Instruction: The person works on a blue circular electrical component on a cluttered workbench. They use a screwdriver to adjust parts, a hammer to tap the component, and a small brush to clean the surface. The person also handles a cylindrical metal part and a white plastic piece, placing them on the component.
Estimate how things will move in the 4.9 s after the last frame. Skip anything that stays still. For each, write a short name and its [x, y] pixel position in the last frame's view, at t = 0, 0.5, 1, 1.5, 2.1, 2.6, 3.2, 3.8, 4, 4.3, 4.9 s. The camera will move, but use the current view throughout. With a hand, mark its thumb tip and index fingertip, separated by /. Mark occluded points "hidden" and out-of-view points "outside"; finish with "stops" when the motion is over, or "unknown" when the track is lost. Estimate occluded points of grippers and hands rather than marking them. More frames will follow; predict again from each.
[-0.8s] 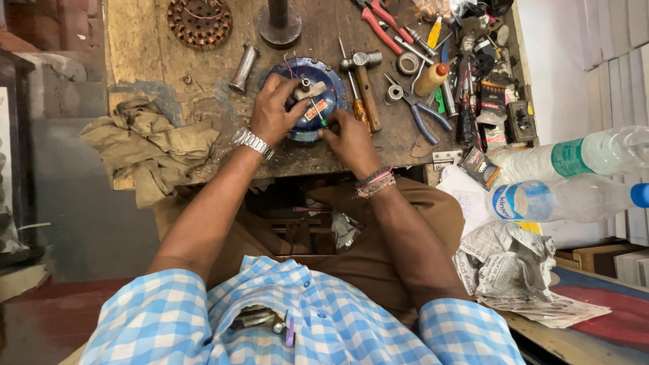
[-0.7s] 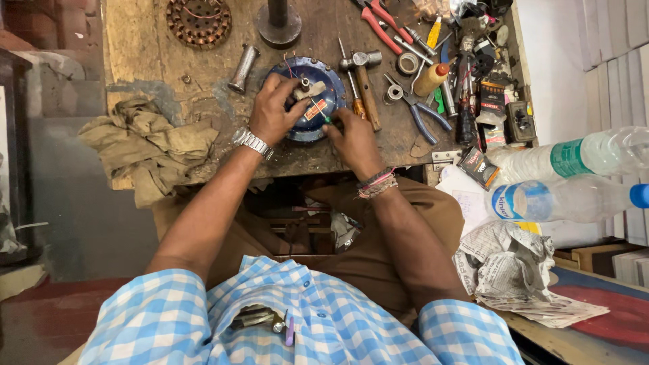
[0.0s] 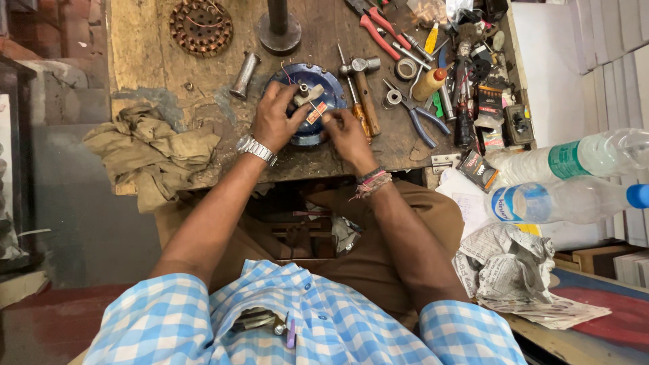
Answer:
right hand: [323, 115]/[325, 118] [328, 110]/[330, 119] [324, 114]/[334, 111] [327, 110]/[335, 114] [323, 114]/[332, 109] [326, 108]/[331, 114] [326, 108]/[335, 111] [320, 125]/[325, 114] [318, 120]/[320, 106] [320, 117]/[320, 101] [318, 106]/[316, 105]

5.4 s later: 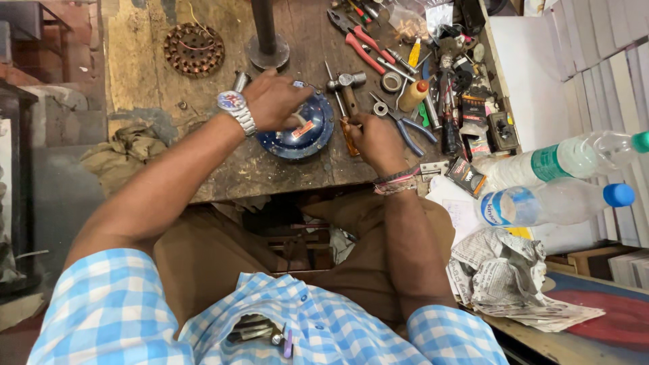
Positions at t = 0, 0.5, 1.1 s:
left hand: [298, 123]/[307, 90] [300, 97]/[284, 86] [303, 123]/[291, 111]

